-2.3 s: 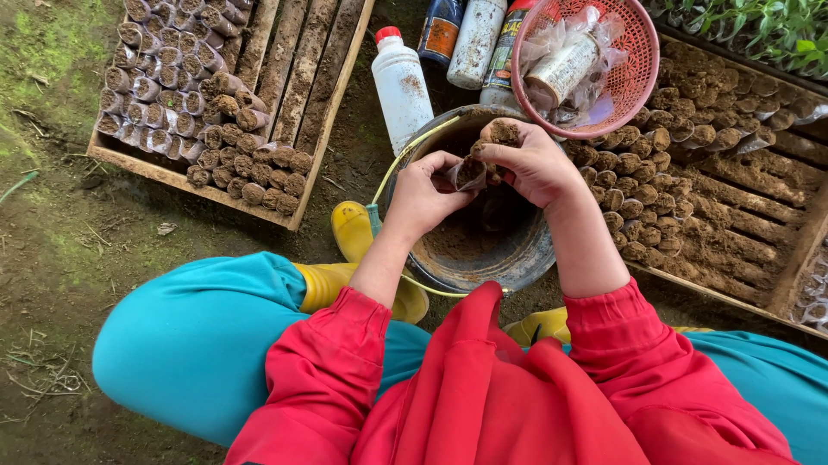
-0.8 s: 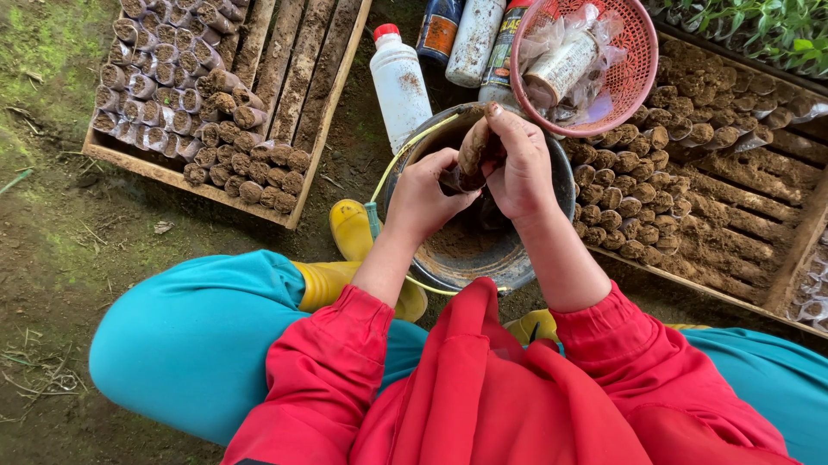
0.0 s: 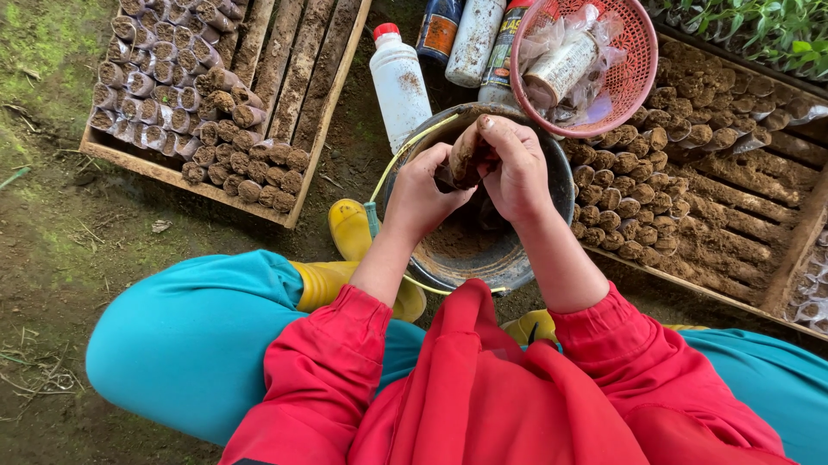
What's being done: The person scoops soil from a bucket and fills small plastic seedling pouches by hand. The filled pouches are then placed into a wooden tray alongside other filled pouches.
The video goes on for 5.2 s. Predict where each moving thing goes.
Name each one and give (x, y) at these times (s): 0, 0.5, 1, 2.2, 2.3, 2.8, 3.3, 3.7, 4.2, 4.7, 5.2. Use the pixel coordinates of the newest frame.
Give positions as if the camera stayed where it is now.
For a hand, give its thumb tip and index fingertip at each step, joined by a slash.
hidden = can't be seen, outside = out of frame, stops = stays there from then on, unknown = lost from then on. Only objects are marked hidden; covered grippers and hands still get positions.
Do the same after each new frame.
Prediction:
small plastic seedling pouch: (452, 176) (453, 172) (455, 169) (453, 163) (452, 163) (451, 156) (462, 159) (469, 165) (469, 170) (472, 175) (468, 169)
left hand: (468, 183)/(464, 165) (466, 175)/(459, 154) (465, 173)/(460, 153) (472, 179)/(463, 151) (470, 180)/(460, 149) (469, 173)/(458, 141) (485, 172)/(467, 142) (485, 173)/(477, 147) (486, 176)/(478, 149) (481, 186)/(479, 154) (481, 183)/(473, 148)
right hand: (482, 118)/(463, 153) (475, 130)/(446, 156) (457, 140)/(462, 118) (520, 108)/(481, 90) (482, 139)/(475, 128) (467, 245)/(465, 245) (507, 162)/(507, 137) (496, 171)/(483, 148) (483, 165)/(498, 124) (485, 173)/(490, 144) (493, 168)/(495, 159)

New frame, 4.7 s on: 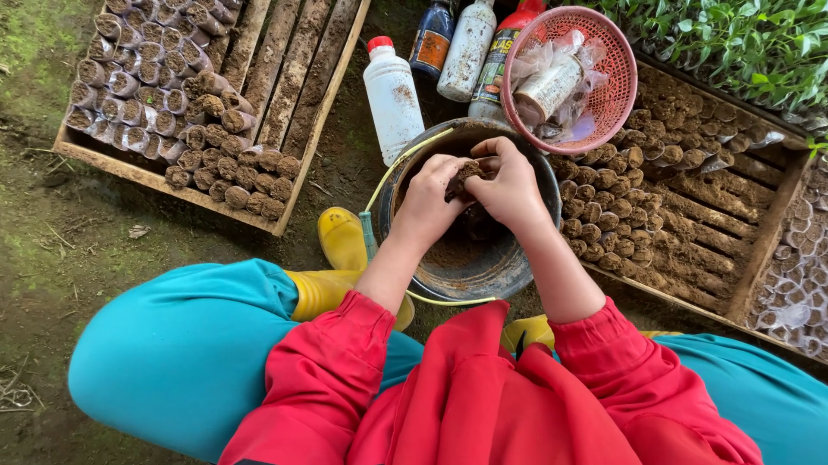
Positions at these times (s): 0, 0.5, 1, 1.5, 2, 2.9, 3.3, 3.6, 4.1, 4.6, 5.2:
small plastic seedling pouch: (462, 182) (458, 177) (457, 178) (452, 179) (452, 175) (451, 198) (531, 225) (630, 193) (636, 176) (623, 180) (652, 176)
left hand: (471, 194)/(469, 163) (471, 190)/(464, 157) (467, 194)/(459, 161) (460, 189)/(452, 162) (461, 186)/(451, 161) (463, 217)/(454, 171) (456, 240)/(464, 204) (474, 255)/(472, 257) (450, 219)/(445, 205) (445, 221)/(443, 201) (478, 245)/(469, 250)
right hand: (474, 181)/(478, 153) (480, 177)/(481, 168) (451, 259)/(446, 253) (483, 178)/(475, 157) (490, 158)/(465, 134) (481, 219)/(456, 187) (532, 260)/(529, 239) (648, 208)/(626, 196) (647, 189)/(643, 176) (637, 199)/(624, 172) (672, 191)/(657, 173)

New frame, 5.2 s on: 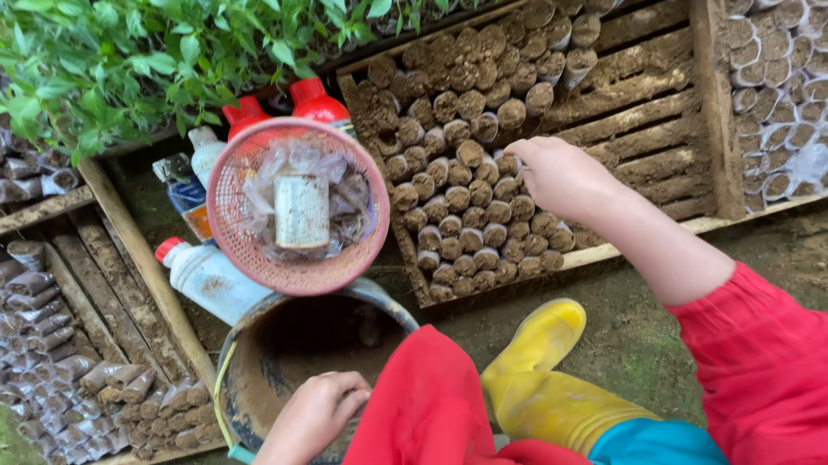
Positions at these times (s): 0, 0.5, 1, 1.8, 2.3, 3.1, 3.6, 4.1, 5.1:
small plastic seedling pouch: (367, 324) (367, 324) (367, 324) (402, 300) (350, 331) (305, 407) (305, 411) (283, 411) (287, 413)
right hand: (536, 169)/(513, 150) (470, 242)/(447, 217) (424, 381)/(398, 348) (425, 290)/(426, 286) (371, 326)/(373, 317) (329, 386)/(325, 385) (312, 396)/(314, 405) (303, 410)/(310, 415) (297, 397)/(293, 398)

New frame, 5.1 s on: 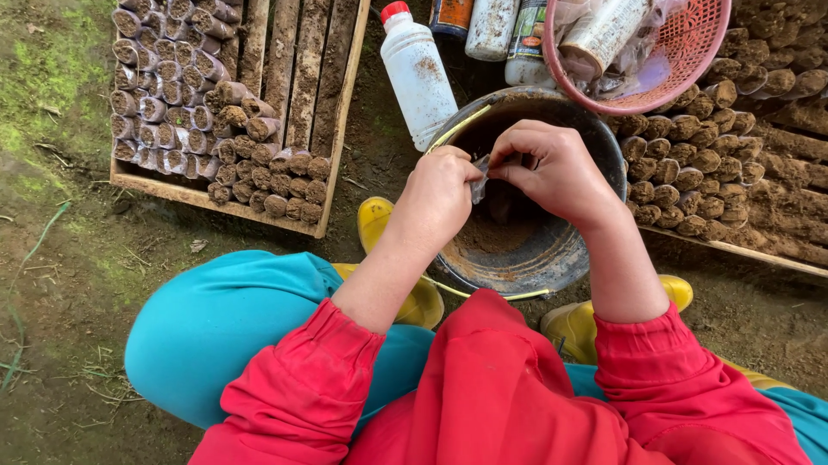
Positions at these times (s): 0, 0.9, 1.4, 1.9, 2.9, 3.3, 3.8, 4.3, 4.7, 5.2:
small plastic seedling pouch: (479, 178) (472, 168) (486, 185) (500, 197) (498, 187) (500, 185) (500, 182) (500, 172) (500, 175) (500, 180)
left hand: (462, 180)/(485, 180) (464, 170)/(462, 177) (471, 185)/(474, 183) (490, 195)/(487, 186) (491, 195)/(492, 175) (494, 197)/(494, 174) (496, 194)/(498, 169) (499, 189)/(505, 165) stops
right hand: (493, 171)/(497, 167) (448, 211)/(458, 201) (534, 132)/(521, 155) (576, 113)/(566, 151) (578, 115)/(548, 155) (575, 118)/(544, 156) (560, 123)/(539, 154) (538, 138)/(549, 148) (500, 167)/(518, 159) (590, 112)/(569, 140)

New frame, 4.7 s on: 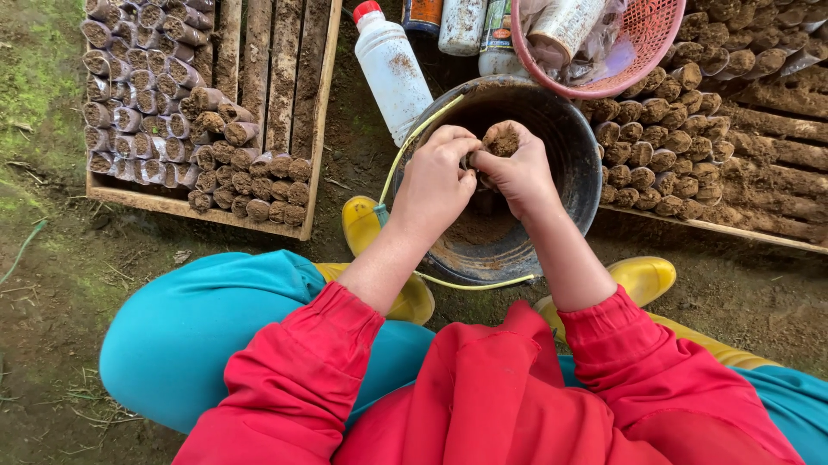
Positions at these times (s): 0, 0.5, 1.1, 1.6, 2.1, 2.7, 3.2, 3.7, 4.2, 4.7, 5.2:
small plastic seedling pouch: (471, 161) (471, 167) (474, 169) (475, 172) (472, 167) (473, 163) (478, 153) (473, 151) (473, 163) (465, 155) (460, 148)
left hand: (469, 173)/(478, 148) (472, 176)/(476, 152) (469, 177)/(481, 158) (471, 180)/(481, 160) (472, 180)/(482, 154) (471, 178)/(479, 147) (474, 167)/(483, 134) (471, 163)/(480, 131) (469, 187)/(482, 124) (472, 172)/(474, 126) (484, 167)/(472, 130)
right hand: (471, 155)/(488, 146) (548, 93)/(531, 122) (558, 96)/(529, 129) (552, 99)/(520, 137) (547, 103)/(516, 144) (543, 109)/(506, 146) (486, 137)/(501, 95) (478, 151)/(481, 132) (484, 159)/(484, 135) (502, 125)/(493, 123) (440, 225)/(440, 210)

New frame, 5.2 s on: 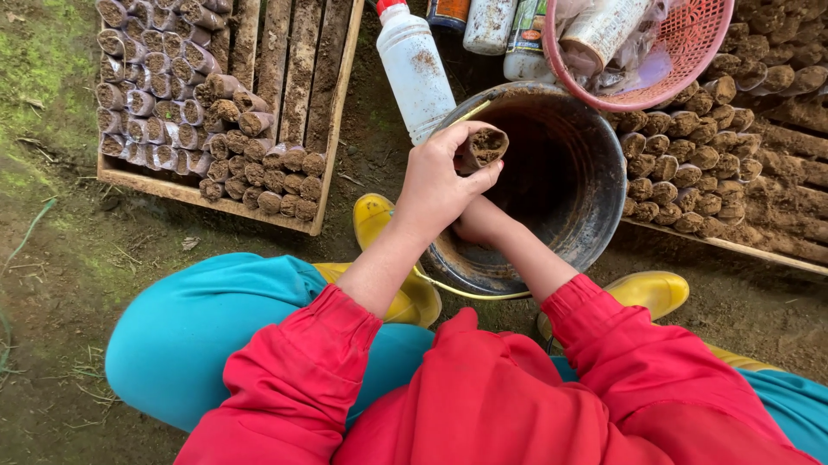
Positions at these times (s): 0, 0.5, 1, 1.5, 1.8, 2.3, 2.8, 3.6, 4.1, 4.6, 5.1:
small plastic seedling pouch: (481, 147) (494, 155) (492, 165) (491, 166) (496, 165) (484, 164) (505, 162) (497, 164) (514, 173) (508, 177) (519, 191)
left hand: (504, 168)/(495, 130) (503, 175)/(502, 135) (500, 180)/(504, 145) (501, 180)/(503, 149) (502, 175)/(501, 147) (505, 174)/(500, 147) (513, 186)/(517, 149) (519, 186)/(519, 149) (522, 197)/(529, 162) (519, 192)/(516, 161) (523, 215)/(533, 151)
right hand: (452, 223)/(452, 207) (513, 199)/(511, 175) (524, 173)/(514, 145) (521, 173)/(503, 150) (532, 168)/(502, 136) (539, 205)/(494, 134) (574, 154)/(550, 104) (494, 225)/(487, 216) (556, 180)/(542, 154) (578, 215)/(520, 143) (547, 213)/(524, 184)

